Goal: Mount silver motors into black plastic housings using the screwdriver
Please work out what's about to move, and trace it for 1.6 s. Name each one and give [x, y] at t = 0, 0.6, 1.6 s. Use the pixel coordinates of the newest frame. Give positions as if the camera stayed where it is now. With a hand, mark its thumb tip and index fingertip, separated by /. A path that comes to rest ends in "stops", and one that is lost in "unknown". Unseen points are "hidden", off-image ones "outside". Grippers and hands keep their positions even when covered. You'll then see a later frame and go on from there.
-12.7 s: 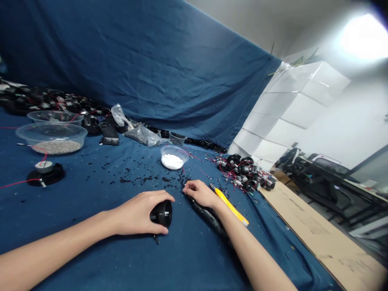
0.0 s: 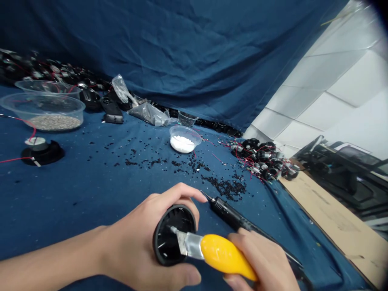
round black plastic motor housing: [175, 235] [172, 234] [171, 227]
yellow utility knife: [227, 257] [221, 257] [216, 253]
left hand: [197, 281]/[202, 210] [188, 263]/[201, 209] [190, 252]/[199, 208]
right hand: [230, 279]/[229, 251] [227, 284]/[226, 251] [214, 275]/[221, 257]

